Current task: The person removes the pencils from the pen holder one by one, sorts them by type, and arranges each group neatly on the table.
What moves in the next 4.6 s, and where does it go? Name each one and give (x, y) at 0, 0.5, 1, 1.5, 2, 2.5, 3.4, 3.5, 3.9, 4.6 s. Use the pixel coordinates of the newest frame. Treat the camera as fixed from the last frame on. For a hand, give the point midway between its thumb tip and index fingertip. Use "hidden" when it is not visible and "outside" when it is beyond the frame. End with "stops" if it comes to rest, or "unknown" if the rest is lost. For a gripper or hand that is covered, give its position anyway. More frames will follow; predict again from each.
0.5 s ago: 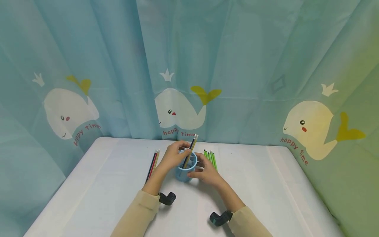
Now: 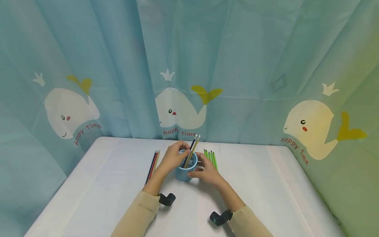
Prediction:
dark pencil with white eraser: (189, 151) (190, 151) (184, 151) (181, 149) (172, 146) (159, 146) (150, 146) (149, 148) (147, 150) (147, 156)
left hand: (189, 150) (191, 151) (185, 148) (181, 146) (173, 142) (163, 139) (150, 142) (150, 142) (148, 144) (146, 148)

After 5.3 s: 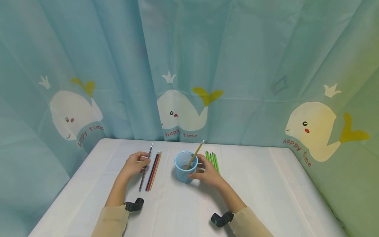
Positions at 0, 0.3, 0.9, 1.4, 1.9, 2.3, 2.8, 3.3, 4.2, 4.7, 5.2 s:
yellow pencil with white eraser: (195, 155) (195, 155) (195, 155) (195, 155) (195, 155) (195, 155) (196, 153) (193, 153) (163, 150) (150, 157) (147, 168)
left hand: (148, 158) (149, 160) (149, 162) (153, 155) (174, 148) (191, 149) (200, 151) (196, 152) (160, 144) (149, 144) (148, 154)

